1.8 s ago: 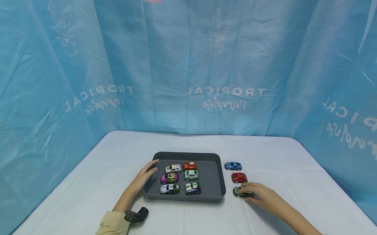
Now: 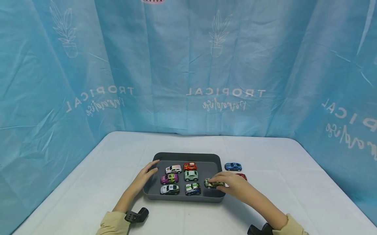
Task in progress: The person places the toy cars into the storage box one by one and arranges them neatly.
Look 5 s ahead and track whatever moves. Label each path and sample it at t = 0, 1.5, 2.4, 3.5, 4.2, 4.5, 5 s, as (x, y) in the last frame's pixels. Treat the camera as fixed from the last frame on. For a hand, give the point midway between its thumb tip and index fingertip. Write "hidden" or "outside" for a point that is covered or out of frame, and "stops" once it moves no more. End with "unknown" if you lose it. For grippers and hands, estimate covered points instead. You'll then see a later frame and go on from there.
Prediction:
red toy car: (242, 176) (242, 176) (242, 176) (240, 177) (237, 167) (231, 164) (217, 163)
right hand: (214, 186) (215, 180) (239, 174) (239, 176) (237, 167) (230, 163) (215, 163)

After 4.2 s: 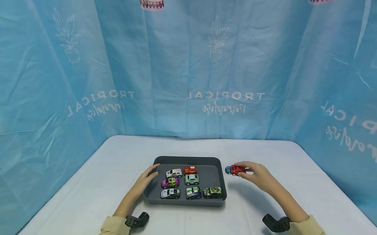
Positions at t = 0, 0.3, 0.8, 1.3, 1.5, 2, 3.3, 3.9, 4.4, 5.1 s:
red toy car: (238, 170) (232, 167) (217, 166) (211, 174) (211, 176) stops
blue toy car: (231, 170) (231, 170) (231, 170) (231, 170) (231, 170) (231, 170) (231, 170) (234, 169) (235, 169) (231, 161)
right hand: (237, 170) (230, 166) (216, 166) (209, 174) (208, 175) (208, 178) (234, 154) (231, 169) (233, 168) (230, 161)

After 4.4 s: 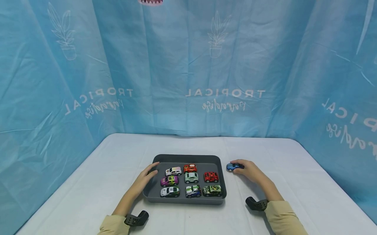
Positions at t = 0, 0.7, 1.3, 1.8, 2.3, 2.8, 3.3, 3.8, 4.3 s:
blue toy car: (234, 167) (231, 160) (217, 161) (207, 167) stops
right hand: (232, 166) (229, 159) (215, 161) (205, 166) (205, 168) (205, 169) (210, 161) (234, 157) (256, 156)

